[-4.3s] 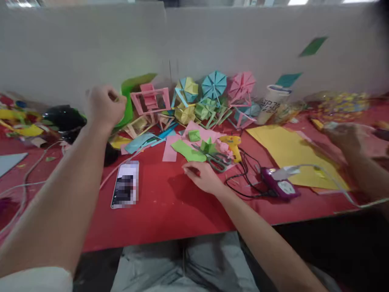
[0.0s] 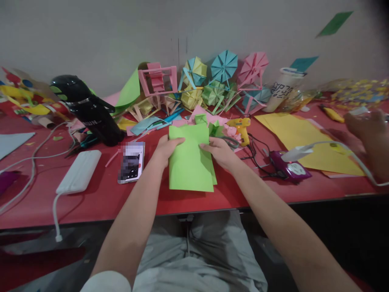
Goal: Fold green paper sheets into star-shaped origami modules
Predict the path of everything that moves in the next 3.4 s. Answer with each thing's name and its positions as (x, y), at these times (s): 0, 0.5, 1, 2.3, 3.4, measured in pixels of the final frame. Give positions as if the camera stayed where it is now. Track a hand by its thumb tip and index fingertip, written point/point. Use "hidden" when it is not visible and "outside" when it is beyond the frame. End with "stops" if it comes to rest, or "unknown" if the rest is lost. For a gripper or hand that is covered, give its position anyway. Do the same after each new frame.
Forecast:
light green paper sheet: (191, 157) (188, 163) (186, 166) (185, 167) (193, 163)
left hand: (188, 140)/(184, 137) (188, 144)/(182, 139) (187, 147)/(181, 140) (188, 147)/(180, 138) (177, 134)/(174, 140)
right hand: (196, 146)/(196, 144) (197, 143)/(201, 148) (199, 139)/(208, 149) (202, 139)/(204, 145) (204, 136)/(208, 141)

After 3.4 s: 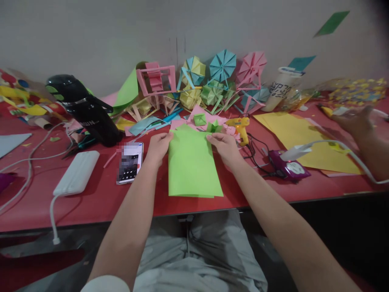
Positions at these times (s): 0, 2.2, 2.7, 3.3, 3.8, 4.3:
light green paper sheet: (192, 163) (198, 153) (195, 151) (199, 147) (199, 142) (201, 137)
left hand: (176, 134)/(174, 140) (182, 135)/(181, 141) (184, 134)/(178, 143) (185, 140)/(182, 145) (183, 140)/(179, 145) (178, 140)/(176, 146)
right hand: (203, 136)/(207, 141) (213, 128)/(220, 138) (215, 127)/(216, 135) (220, 125)/(221, 132) (224, 121)/(223, 131) (228, 121)/(223, 129)

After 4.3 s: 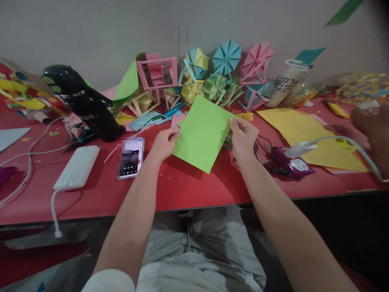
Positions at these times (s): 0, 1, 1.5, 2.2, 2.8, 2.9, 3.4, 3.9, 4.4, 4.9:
light green paper sheet: (203, 133) (204, 131) (200, 128) (194, 151) (194, 161) (194, 161) (188, 162) (187, 156) (186, 158) (194, 153)
left hand: (179, 135)/(177, 141) (178, 137)/(178, 139) (171, 135)/(173, 137) (170, 142)/(174, 143) (180, 139)/(184, 142) (180, 139)/(184, 142) (178, 139)/(180, 143) (173, 136)/(175, 140) (189, 139)/(191, 140) (178, 139)/(178, 141)

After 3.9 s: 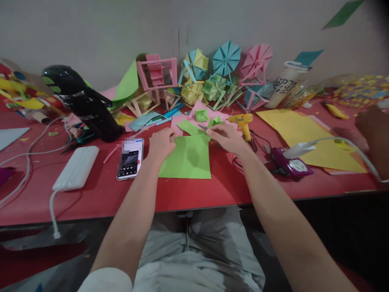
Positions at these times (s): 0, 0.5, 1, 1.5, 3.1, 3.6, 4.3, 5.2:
light green paper sheet: (187, 157) (185, 159) (194, 153) (203, 145) (196, 141) (187, 148) (190, 153) (189, 154)
left hand: (173, 137)/(175, 140) (189, 139)/(191, 140) (178, 139)/(178, 141) (168, 138)/(169, 139) (186, 123)/(180, 132) (160, 141)/(157, 143) (183, 140)/(187, 136) (185, 138)/(185, 130)
right hand: (206, 133)/(206, 137) (198, 137)/(194, 139) (210, 131)/(206, 132) (224, 122)/(222, 124) (208, 124)/(188, 138) (213, 139)/(212, 133) (221, 139)/(219, 130) (221, 139)/(218, 130)

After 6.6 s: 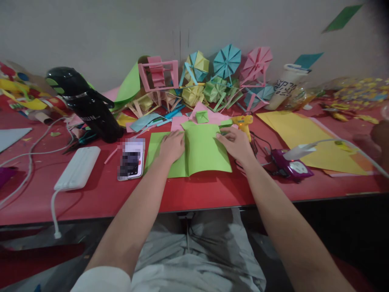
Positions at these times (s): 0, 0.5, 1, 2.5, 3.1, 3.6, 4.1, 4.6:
light green paper sheet: (189, 152) (189, 153) (189, 153) (190, 152) (188, 151) (208, 130) (201, 150) (196, 152)
left hand: (182, 139)/(184, 133) (182, 140)/(183, 133) (182, 140)/(184, 134) (181, 140)/(184, 135) (176, 138)/(181, 132) (160, 94)/(175, 110) (167, 117)/(166, 114) (181, 145)/(189, 134)
right hand: (216, 136)/(218, 132) (219, 143)/(215, 136) (219, 140)/(217, 138) (217, 138)/(219, 133) (212, 145)/(209, 137) (223, 111)/(221, 107) (219, 138)/(221, 137) (219, 143)/(219, 140)

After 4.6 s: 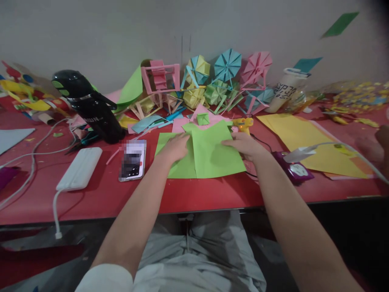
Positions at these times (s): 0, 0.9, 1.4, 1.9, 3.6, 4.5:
left hand: (183, 146)/(191, 136) (187, 142)/(190, 135) stops
right hand: (220, 145)/(220, 142) (221, 140)/(222, 141) (223, 139)/(225, 146) (222, 135)/(221, 137) (221, 138)/(222, 139) (221, 141)/(221, 139)

